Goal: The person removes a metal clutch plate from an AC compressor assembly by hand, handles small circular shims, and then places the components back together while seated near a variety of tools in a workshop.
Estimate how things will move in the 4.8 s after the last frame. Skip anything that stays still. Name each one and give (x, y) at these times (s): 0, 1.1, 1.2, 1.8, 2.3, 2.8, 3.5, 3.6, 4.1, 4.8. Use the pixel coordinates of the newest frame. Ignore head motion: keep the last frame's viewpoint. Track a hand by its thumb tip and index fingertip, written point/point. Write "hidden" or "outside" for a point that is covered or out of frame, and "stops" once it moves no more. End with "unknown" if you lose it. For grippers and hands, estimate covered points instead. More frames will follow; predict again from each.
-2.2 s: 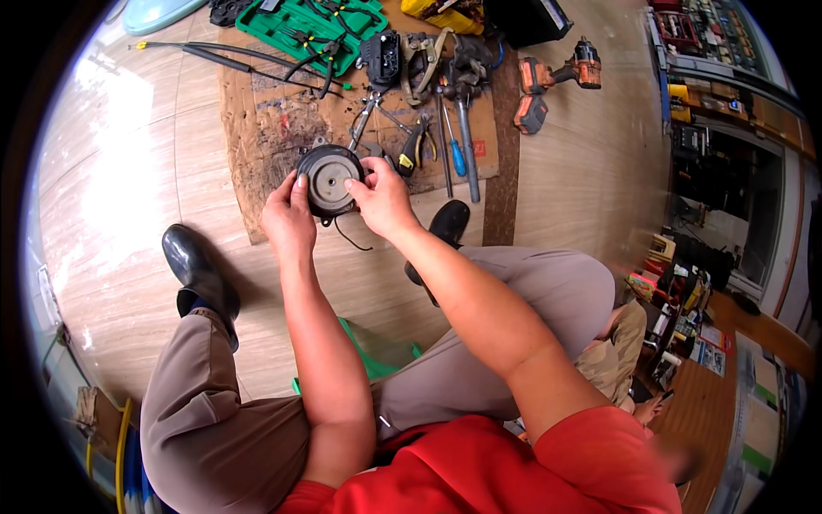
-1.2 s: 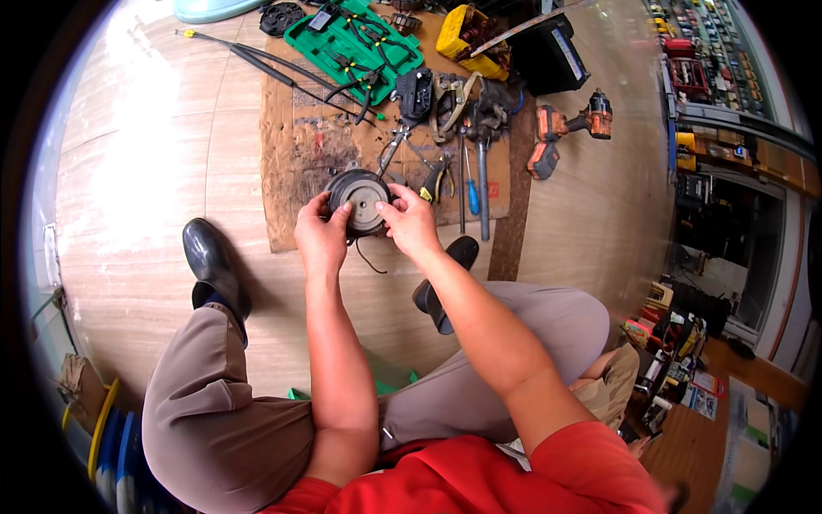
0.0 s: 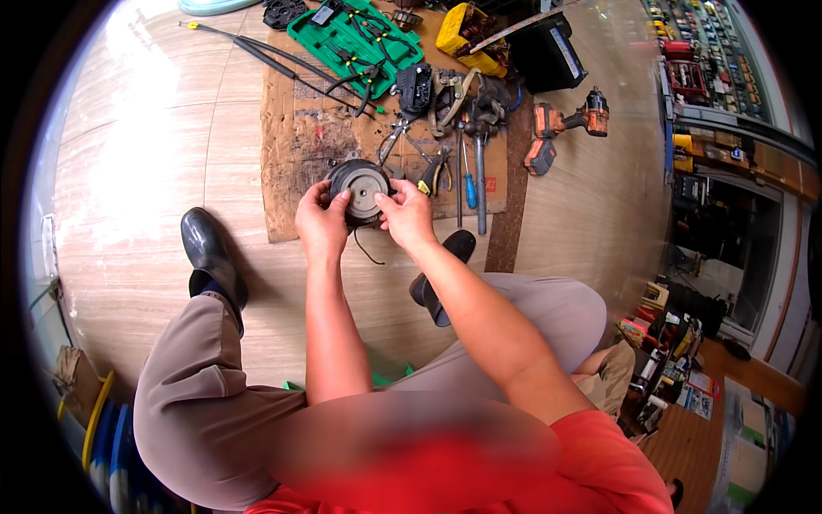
round metal clutch plate: (363, 193) (363, 192) (364, 192) (364, 193) (365, 195) (365, 194) (362, 195) (364, 193) (364, 193) (404, 183)
left hand: (345, 192)/(331, 183) (345, 191)/(329, 183) (345, 190)/(330, 182) (342, 190)/(329, 179) (344, 193)/(328, 182) (346, 189)/(331, 181) (344, 191)/(329, 185) (347, 190)/(331, 184) (346, 191)/(331, 186) (297, 177)/(304, 177)
right hand: (375, 196)/(389, 182) (376, 195)/(389, 185) (376, 195)/(389, 184) (376, 198)/(388, 188) (374, 199)/(389, 189) (376, 200)/(394, 185) (371, 201)/(385, 178) (372, 200)/(385, 177) (374, 197)/(384, 177) (411, 187)/(400, 187)

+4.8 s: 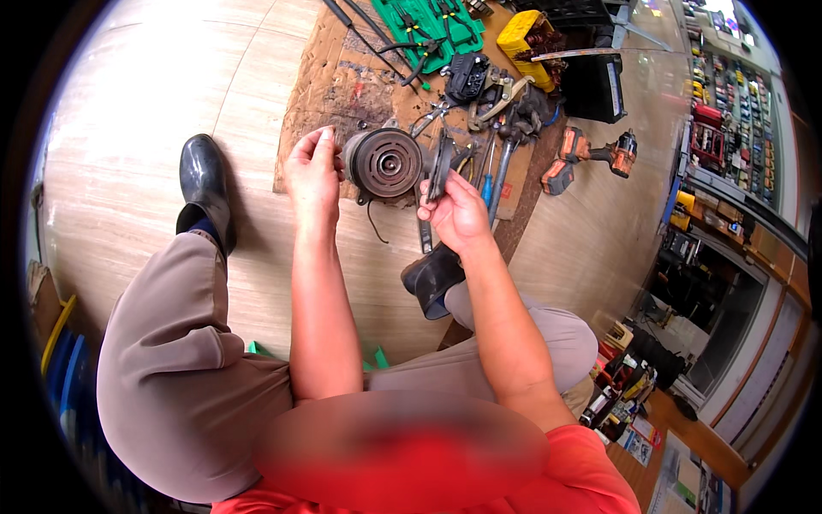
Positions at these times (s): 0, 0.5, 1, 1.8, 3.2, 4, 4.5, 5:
round metal clutch plate: (439, 167) (446, 160) (451, 164) (471, 165) (481, 166) stops
left hand: (331, 129)/(336, 131) (383, 173)/(392, 154) (388, 171)/(394, 166) (448, 166)/(448, 167) (463, 176)/(467, 154) stops
right hand: (446, 174)/(434, 170) (449, 171)/(432, 161) (451, 171)/(432, 161) (470, 169)/(440, 166) (477, 173)/(452, 159) stops

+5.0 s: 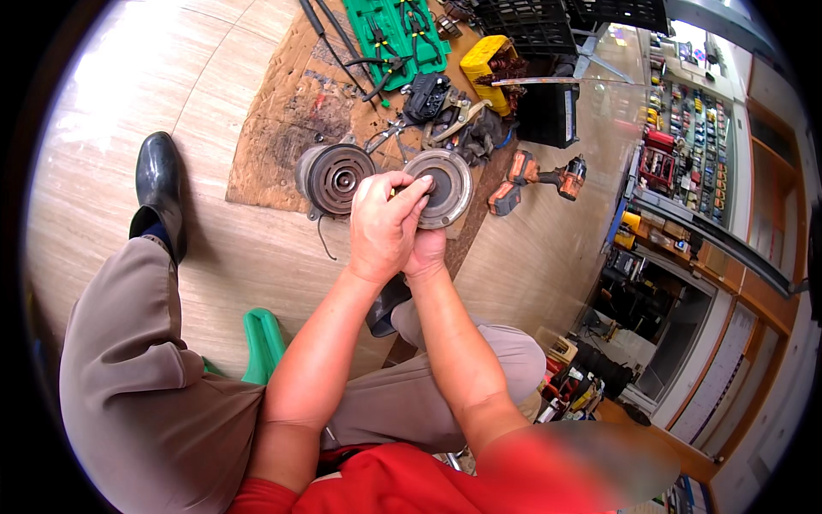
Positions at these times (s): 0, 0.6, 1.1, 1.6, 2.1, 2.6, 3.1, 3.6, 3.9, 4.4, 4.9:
round metal clutch plate: (435, 188) (435, 187) (435, 187) (406, 185) (426, 196) (429, 199) (426, 198) (395, 187) (374, 185) (346, 183) (340, 184)
small circular metal shim: hidden hidden (429, 183) (424, 188) (420, 194) (423, 198) (420, 197) hidden hidden hidden hidden
left hand: (420, 200)/(427, 178) (424, 202)/(438, 177) (416, 197)/(418, 167) (372, 166)/(379, 154) (394, 191)/(394, 175) (415, 202)/(420, 188) (403, 201)/(410, 181) (375, 173)/(382, 164) (360, 176)/(367, 166) (323, 176)/(320, 165) (316, 177)/(313, 164)

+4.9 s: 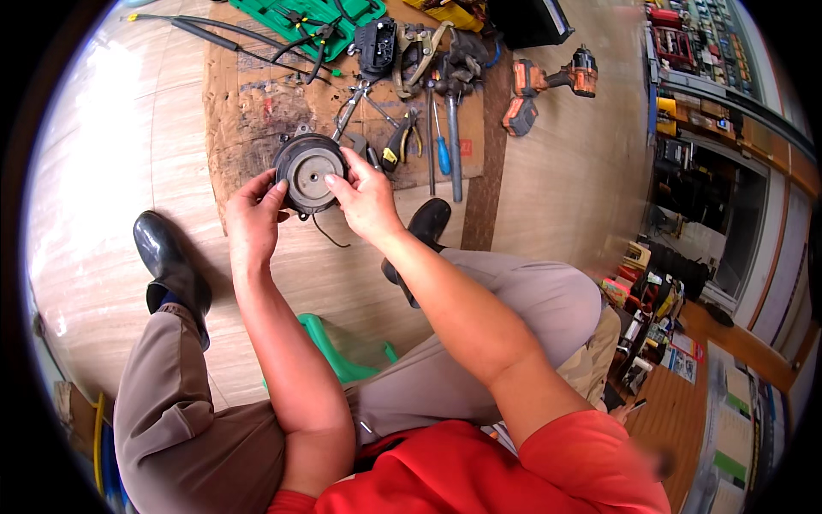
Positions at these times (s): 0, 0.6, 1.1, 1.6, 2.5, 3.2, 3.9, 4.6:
round metal clutch plate: (313, 176) (312, 175) (313, 173) (314, 173) (306, 176) (394, 170) (392, 154) (402, 149)
left hand: (283, 183)/(279, 170) (283, 181)/(280, 168) (283, 179)/(280, 166) (284, 178)/(279, 167) (278, 179)/(274, 168) (281, 154)/(284, 137) (233, 169)/(239, 168) (320, 178)/(315, 168)
right hand: (327, 180)/(340, 154) (325, 179)/(339, 151) (326, 179)/(340, 152) (327, 178)/(342, 151) (323, 179)/(341, 148) (392, 157)/(337, 156) (391, 149)/(344, 144) (402, 147)/(358, 141)

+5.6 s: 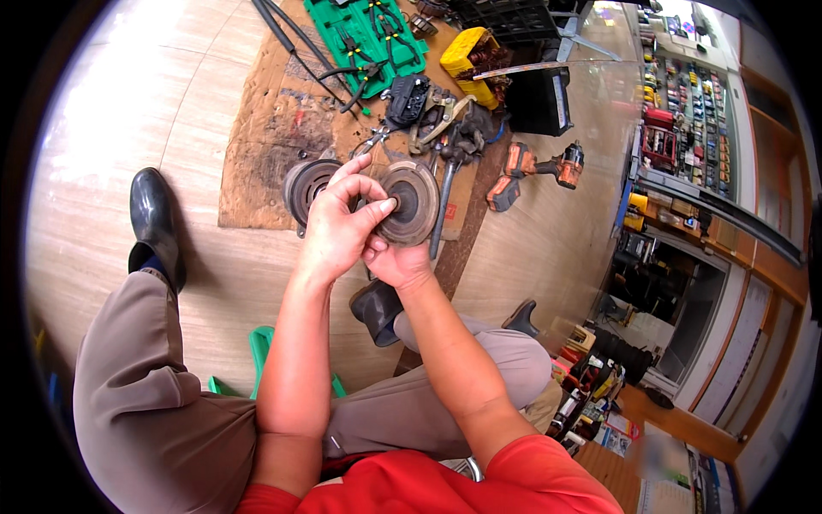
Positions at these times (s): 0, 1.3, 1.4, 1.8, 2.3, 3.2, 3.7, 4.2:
round metal clutch plate: (405, 203) (408, 203) (409, 202) (407, 202) (407, 205) (390, 201) (346, 203) (325, 207)
left hand: (388, 205)/(382, 204) (395, 199)/(388, 198) (397, 198)/(389, 198) (392, 196)/(390, 195) (396, 202)/(391, 203) (282, 157)/(302, 159) (322, 193)/(327, 182) (297, 196)/(291, 186)
right hand: (409, 201)/(379, 201) (407, 200)/(373, 201) (408, 201)/(374, 202) (408, 201)/(375, 200) (406, 200)/(373, 200) (395, 204)/(363, 191) (358, 204)/(349, 189) (336, 214)/(350, 191)

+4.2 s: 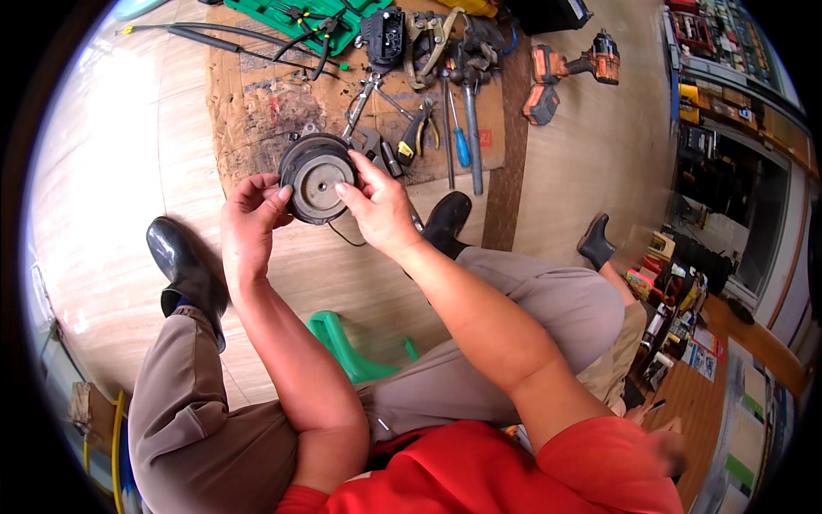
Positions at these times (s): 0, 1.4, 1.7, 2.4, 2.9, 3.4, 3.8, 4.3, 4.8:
left hand: (284, 188)/(279, 179) (283, 177)/(283, 168) (284, 177)/(284, 167) stops

